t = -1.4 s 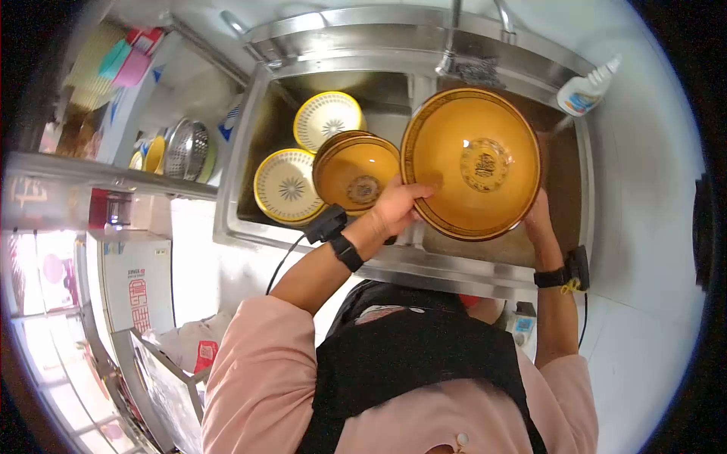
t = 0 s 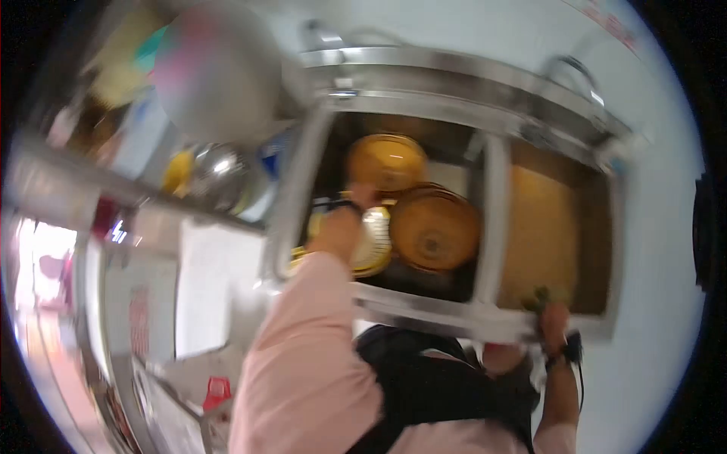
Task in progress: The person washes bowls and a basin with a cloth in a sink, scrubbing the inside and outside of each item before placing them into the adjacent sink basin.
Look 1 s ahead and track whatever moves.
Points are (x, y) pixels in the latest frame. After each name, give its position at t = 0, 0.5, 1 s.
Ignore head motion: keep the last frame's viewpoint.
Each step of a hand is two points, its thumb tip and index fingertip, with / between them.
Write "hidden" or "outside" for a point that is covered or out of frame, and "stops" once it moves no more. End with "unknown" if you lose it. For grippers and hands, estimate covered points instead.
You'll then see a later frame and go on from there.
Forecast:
large amber bowl with dark rim: (386, 163) (404, 156) (404, 156)
green dishcloth: (542, 299) (586, 300) (583, 299)
left hand: (378, 205)/(379, 192) (526, 162)/(518, 167) (498, 204)/(492, 200)
right hand: (543, 309)/(547, 312) (583, 313)/(586, 309) (582, 309)/(586, 305)

